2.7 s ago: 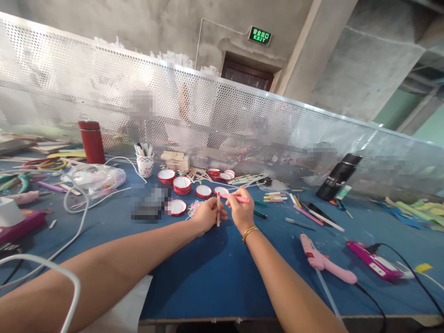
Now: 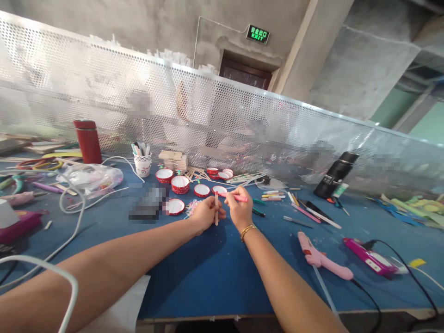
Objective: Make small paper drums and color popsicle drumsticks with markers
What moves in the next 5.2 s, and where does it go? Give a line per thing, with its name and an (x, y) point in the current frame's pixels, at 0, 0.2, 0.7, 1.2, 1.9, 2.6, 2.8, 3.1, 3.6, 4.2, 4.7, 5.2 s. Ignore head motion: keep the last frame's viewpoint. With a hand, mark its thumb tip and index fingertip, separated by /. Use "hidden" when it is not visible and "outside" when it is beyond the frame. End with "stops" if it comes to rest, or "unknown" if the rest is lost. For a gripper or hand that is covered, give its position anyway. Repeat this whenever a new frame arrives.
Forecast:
right hand: (227, 194)/(230, 199) (227, 194)/(230, 199) (228, 193)/(231, 200) (227, 194)/(230, 200) (227, 193)/(230, 200) (229, 192)/(229, 195) (229, 190)/(227, 190) (231, 188)/(231, 191) (231, 187)/(231, 189) (234, 191)/(235, 196) (230, 195)/(232, 199) (230, 194)/(231, 199)

